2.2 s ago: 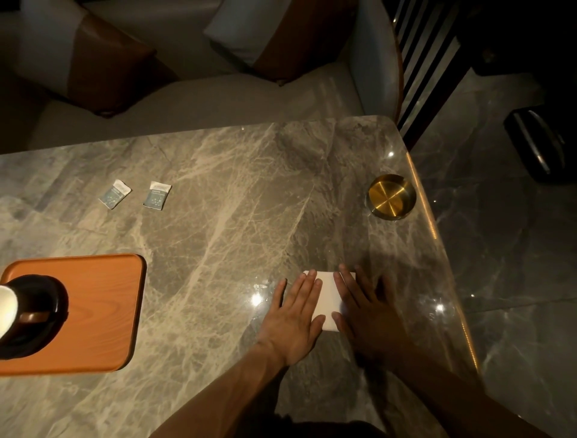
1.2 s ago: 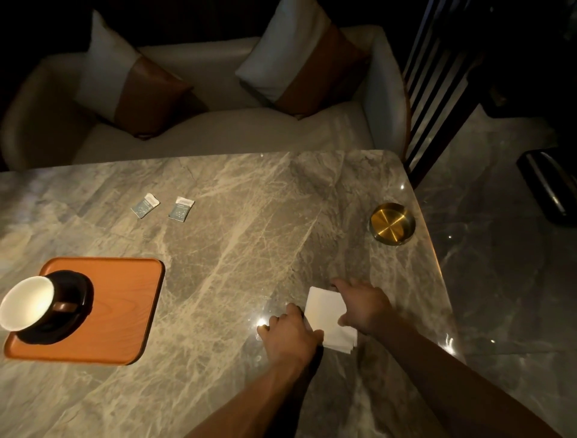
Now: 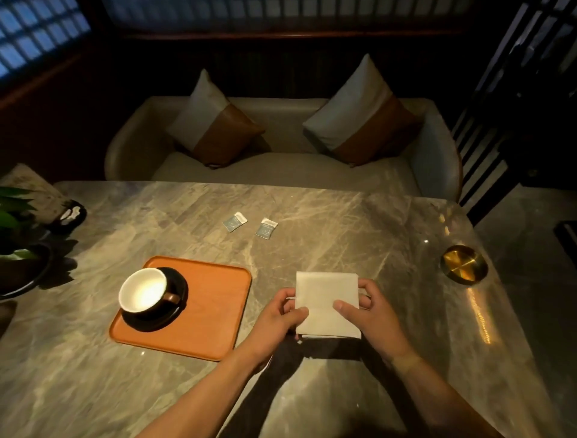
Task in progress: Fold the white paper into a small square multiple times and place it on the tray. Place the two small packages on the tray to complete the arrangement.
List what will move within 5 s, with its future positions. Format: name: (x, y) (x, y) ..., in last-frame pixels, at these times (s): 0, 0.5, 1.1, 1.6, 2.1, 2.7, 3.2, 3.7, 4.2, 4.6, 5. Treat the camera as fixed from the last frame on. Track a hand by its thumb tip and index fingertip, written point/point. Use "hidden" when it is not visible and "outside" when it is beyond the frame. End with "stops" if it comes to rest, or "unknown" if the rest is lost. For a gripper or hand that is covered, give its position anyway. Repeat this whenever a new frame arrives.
folded white paper napkin: (328, 304) (250, 311) (231, 329) (230, 334) (229, 336) (232, 335) (231, 334) (226, 332) (222, 338) stops
left hand: (305, 312)/(305, 298) (208, 309)/(211, 298) (198, 328)/(204, 310) (199, 337)/(194, 303) (184, 350)/(189, 340) unknown
right hand: (333, 303)/(346, 284) (238, 321)/(252, 293) (220, 334)/(238, 304) (216, 345)/(236, 307) (216, 349)/(234, 320) (217, 343)/(236, 318) (217, 345)/(237, 324) (234, 323)/(242, 315) (271, 258)/(274, 253) (269, 222)/(274, 217) (260, 229)/(271, 217)

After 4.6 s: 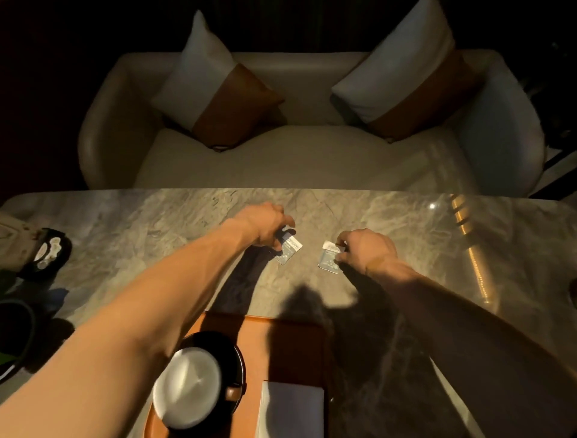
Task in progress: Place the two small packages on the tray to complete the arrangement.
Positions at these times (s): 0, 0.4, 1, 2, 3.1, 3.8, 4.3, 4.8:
small grey and white packet: (288, 248) (289, 248) (283, 256) (281, 352) (282, 345) (284, 344) (286, 343) (280, 344)
small grey and white packet: (331, 256) (328, 256) (336, 264) (311, 354) (309, 350) stops
left hand: (280, 248)/(293, 224) (287, 249)/(294, 230) (282, 250)/(278, 245) (280, 341)/(280, 337) (284, 354)/(284, 328) (284, 352)/(289, 328) (284, 350)/(290, 328) (227, 321)/(229, 307)
right hand: (337, 253)/(340, 243) (322, 259)/(332, 238) (337, 263)/(340, 256) (311, 344)/(308, 336) (304, 362)/(316, 342) (304, 355)/(318, 343) (304, 355)/(318, 341) (327, 369)/(337, 348)

